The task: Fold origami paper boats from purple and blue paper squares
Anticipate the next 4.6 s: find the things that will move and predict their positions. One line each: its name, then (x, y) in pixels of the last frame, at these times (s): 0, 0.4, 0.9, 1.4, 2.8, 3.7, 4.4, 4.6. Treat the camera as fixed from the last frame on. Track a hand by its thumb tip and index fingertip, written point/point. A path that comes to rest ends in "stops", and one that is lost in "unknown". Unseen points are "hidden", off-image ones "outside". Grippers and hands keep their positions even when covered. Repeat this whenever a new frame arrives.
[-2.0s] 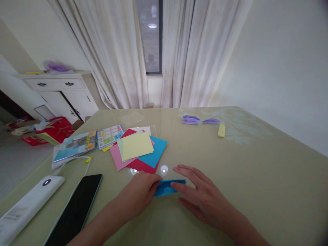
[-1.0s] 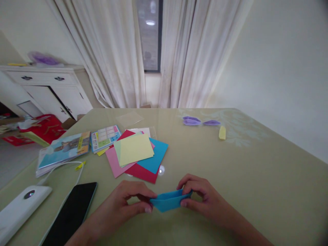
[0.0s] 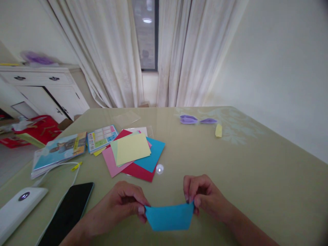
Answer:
blue origami paper boat: (170, 217) (163, 210) (167, 185) (196, 142) (194, 126) stops
left hand: (145, 208)/(148, 211) (143, 208)/(148, 212) (141, 186)/(150, 179) (147, 182)/(153, 175) (140, 163)/(140, 151) (117, 167)/(119, 156) (124, 132)/(120, 129) unknown
right hand: (195, 204)/(192, 202) (184, 211)/(180, 210) (187, 193)/(181, 196) (210, 152)/(205, 151) (177, 177)/(172, 167) stops

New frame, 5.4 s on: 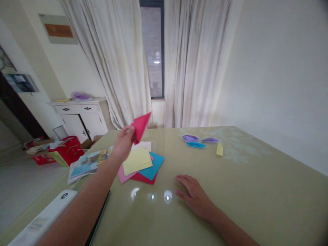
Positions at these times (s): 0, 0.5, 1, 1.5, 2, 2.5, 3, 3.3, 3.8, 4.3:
red paper square: (140, 127) (170, 182) (175, 190) (174, 202) (170, 203) (170, 200) stops
left hand: (136, 126)/(136, 130) (152, 173)/(152, 167) (173, 225)/(175, 196) (163, 223)/(169, 215) (162, 209)/(160, 220) (159, 206)/(159, 214) (160, 208)/(163, 207) (158, 213)/(164, 205) (156, 211)/(163, 202) (156, 212)/(163, 203)
right hand: (178, 191)/(175, 180) (179, 181)/(181, 180) (185, 193)/(181, 174) (186, 239)/(176, 201) (183, 211)/(187, 218) (182, 205)/(187, 210) (183, 201)/(190, 210) (183, 200)/(189, 209) stops

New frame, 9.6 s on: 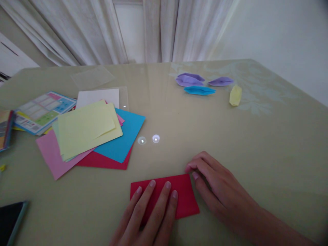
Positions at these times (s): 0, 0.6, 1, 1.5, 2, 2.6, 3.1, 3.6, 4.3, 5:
red paper square: (164, 200) (164, 200) (164, 199) (162, 197) (162, 193) (163, 189) (162, 186) (163, 186) (166, 186) (168, 189)
left hand: (168, 225)/(174, 198) (173, 231)/(176, 197) (173, 232)/(176, 199) (167, 228)/(178, 199) (138, 236)/(145, 201) outside/(145, 221) (144, 243)/(151, 212) outside/(148, 214) (146, 181)/(141, 169) (137, 187)/(142, 183)
right hand: (194, 171)/(187, 177) (191, 172)/(190, 177) (192, 172)/(191, 178) (190, 196)/(180, 186) (192, 245)/(178, 209) (199, 235)/(185, 203) (190, 233)/(173, 202) (200, 235)/(184, 204) (183, 160)/(181, 158) (182, 199)/(178, 176)

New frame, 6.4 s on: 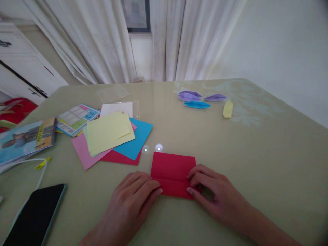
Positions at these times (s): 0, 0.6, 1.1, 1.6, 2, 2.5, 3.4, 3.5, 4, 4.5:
red paper square: (173, 176) (173, 177) (174, 177) (173, 177) (174, 177) (173, 177) (175, 176) (175, 176) (174, 174) (181, 190)
left hand: (159, 188)/(162, 187) (157, 191)/(164, 185) (176, 226)/(172, 195) (175, 223)/(173, 195) (180, 226)/(174, 196) (174, 225)/(174, 196) (176, 230)/(180, 198) (179, 233)/(180, 198) (153, 223)/(166, 196) (163, 223)/(175, 204)
right hand: (190, 186)/(190, 190) (190, 185)/(193, 192) (190, 184)/(195, 192) (191, 184)/(195, 192) (191, 183)/(195, 191) (191, 183)/(195, 192) (207, 178)/(203, 178) (198, 206)/(191, 185) outside/(190, 196) (176, 243)/(170, 233)

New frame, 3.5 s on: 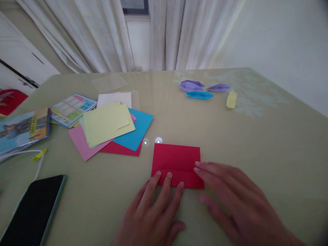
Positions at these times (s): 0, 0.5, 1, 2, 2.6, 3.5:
red paper square: (177, 166) (175, 165) (183, 179) (168, 198) (170, 189) (171, 209)
left hand: (180, 219)/(181, 187) (155, 210)/(167, 186) (165, 210)/(177, 192) (151, 228)/(162, 202) (165, 192)/(170, 167) outside/(161, 217)
right hand: (200, 194)/(193, 175) (189, 242)/(192, 185) (178, 227)/(172, 219) (180, 233)/(175, 203) (178, 224)/(173, 203) outside/(186, 233)

